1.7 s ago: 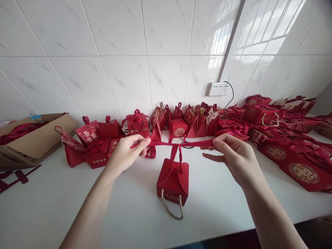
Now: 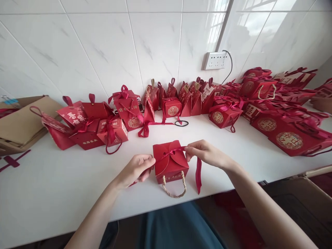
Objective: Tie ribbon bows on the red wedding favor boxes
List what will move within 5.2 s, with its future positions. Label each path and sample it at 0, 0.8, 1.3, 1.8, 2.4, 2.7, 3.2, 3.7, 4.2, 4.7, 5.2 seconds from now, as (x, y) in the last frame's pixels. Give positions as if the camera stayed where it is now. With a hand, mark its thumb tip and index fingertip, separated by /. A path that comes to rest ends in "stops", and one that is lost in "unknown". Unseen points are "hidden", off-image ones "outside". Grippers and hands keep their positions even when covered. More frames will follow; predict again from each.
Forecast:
red favor box with gold rope handle: (170, 163) (169, 164) (169, 163) (169, 164) (170, 165) (169, 166) (170, 165) (166, 168) (164, 168) (163, 170) (162, 170)
red satin ribbon: (169, 153) (170, 153) (169, 156) (169, 156) (169, 157) (169, 156) (169, 157) (164, 158) (162, 159) (157, 156) (153, 160)
left hand: (157, 157)/(148, 169) (155, 151)/(146, 162) (154, 159)/(145, 165) (154, 160)/(144, 167) (144, 161)/(152, 158) (151, 160)/(149, 166) (156, 159)/(153, 162) (152, 155)/(152, 158) (149, 157)/(147, 161) (155, 156)/(155, 159) (145, 163)/(133, 174)
right hand: (183, 149)/(188, 161) (187, 152)/(192, 165) (190, 153)/(191, 164) (189, 159)/(193, 167) (189, 157)/(192, 162) (196, 149)/(199, 157) (179, 151)/(180, 151) (182, 152)/(188, 166) (181, 162)/(189, 163) (158, 155)/(157, 161) (162, 150)/(156, 159)

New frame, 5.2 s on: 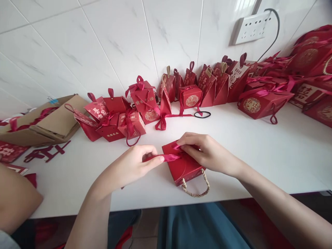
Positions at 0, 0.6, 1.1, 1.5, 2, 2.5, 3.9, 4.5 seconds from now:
red favor box with gold rope handle: (184, 166) (189, 165) (191, 167) (191, 168) (190, 172) (194, 173) stops
red satin ribbon: (173, 155) (181, 151) (180, 150) (180, 147) (181, 147) (185, 150) (189, 158) (190, 161)
left hand: (165, 157)/(153, 168) (182, 146)/(179, 152) (179, 138)/(172, 140) (178, 153)/(181, 154) (181, 148)/(179, 152) (180, 146)/(179, 153) (177, 157)/(180, 161) (177, 168)/(174, 171)
right hand: (183, 145)/(177, 154) (184, 148)/(178, 152) (182, 150)/(180, 152) (184, 147)/(182, 149) (186, 148)/(184, 150) (189, 149)/(187, 155) (202, 153)/(195, 158) (218, 159)/(214, 158)

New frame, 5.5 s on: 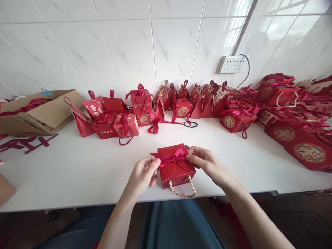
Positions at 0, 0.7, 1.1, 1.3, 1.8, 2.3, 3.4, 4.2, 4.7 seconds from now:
red satin ribbon: (173, 158) (163, 162) (167, 163) (167, 162) (168, 162) (168, 162) (167, 162) (167, 162) (173, 160)
left hand: (161, 158)/(152, 173) (164, 162)/(159, 169) (163, 169)/(167, 161) (164, 171)/(168, 162) (164, 170)/(168, 162) (165, 170)/(168, 162) (163, 168)/(169, 162) (163, 169)/(169, 162) (160, 164)/(166, 162)
right hand: (185, 153)/(190, 162) (164, 154)/(164, 157) (163, 151)/(166, 155) (164, 152)/(167, 155) (166, 152)/(169, 153) (165, 152)/(167, 151) (163, 151)/(162, 153) (164, 151)/(162, 153) (158, 150)/(159, 155)

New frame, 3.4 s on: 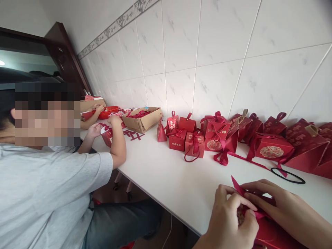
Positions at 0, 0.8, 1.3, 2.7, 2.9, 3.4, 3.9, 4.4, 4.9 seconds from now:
red favor box with gold rope handle: (272, 232) (271, 231) (279, 236) (279, 229) (280, 229) (278, 229) (279, 230) (291, 242) (272, 233)
red satin ribbon: (253, 208) (253, 208) (268, 211) (271, 209) (272, 210) (272, 211) (275, 214) (275, 214) (268, 207)
left hand: (248, 213)/(260, 210) (250, 214)/(260, 209) (245, 205)/(254, 207) (250, 203)/(235, 211) (252, 203)/(235, 211) (247, 204)/(235, 211) (245, 202)/(235, 209) (259, 209)/(271, 214) (243, 192)/(255, 194)
right hand: (246, 189)/(239, 191) (247, 190)/(240, 191) (243, 186)/(242, 192) (311, 226)/(292, 218) (311, 217)/(296, 222) (312, 218)/(307, 216) (325, 214)/(324, 218) (252, 193)/(243, 183) (275, 199)/(262, 189)

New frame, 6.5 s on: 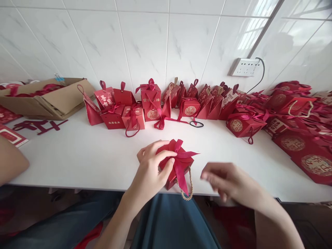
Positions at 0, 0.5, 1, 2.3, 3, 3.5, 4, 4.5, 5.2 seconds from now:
red favor box with gold rope handle: (176, 165) (172, 163) (172, 165) (172, 159) (175, 165) (180, 167) (178, 163) (178, 165) (175, 163)
red satin ribbon: (177, 157) (172, 156) (172, 157) (168, 156) (176, 158) (180, 162) (177, 159) (177, 160) (175, 157)
left hand: (170, 158)/(176, 157) (155, 158)/(150, 177) (159, 149)/(156, 161) (157, 153)/(161, 155) (170, 156)/(176, 157) (174, 160)/(176, 162) (172, 155)/(174, 158) (173, 155)/(175, 158) (169, 151)/(175, 154)
right hand: (196, 172)/(202, 185) (177, 137)/(184, 149) (186, 151)/(190, 162) (165, 171)/(159, 165) (198, 169)/(194, 171) (190, 174)/(197, 192) (184, 178)/(188, 193) (186, 190)/(194, 205) (167, 178)/(160, 169)

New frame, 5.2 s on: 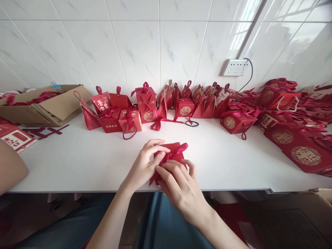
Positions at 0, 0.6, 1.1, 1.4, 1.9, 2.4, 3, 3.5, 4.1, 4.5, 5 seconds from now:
left hand: (164, 150)/(170, 153) (170, 154)/(168, 155) (170, 154)/(169, 156) (171, 153)/(170, 156) (168, 151)/(165, 145) (162, 148)/(152, 159) (159, 150)/(154, 163) (158, 151)/(154, 163) (163, 154)/(165, 151) (158, 151)/(167, 153) (169, 156)/(174, 154)
right hand: (163, 176)/(156, 167) (166, 177)/(159, 175) (162, 189)/(155, 188) (180, 178)/(171, 169) (176, 147)/(179, 152) (178, 147)/(179, 150) (182, 148)/(188, 159) (184, 147)/(190, 158) (173, 180)/(161, 165) (170, 174)/(163, 171) (173, 102)/(166, 119)

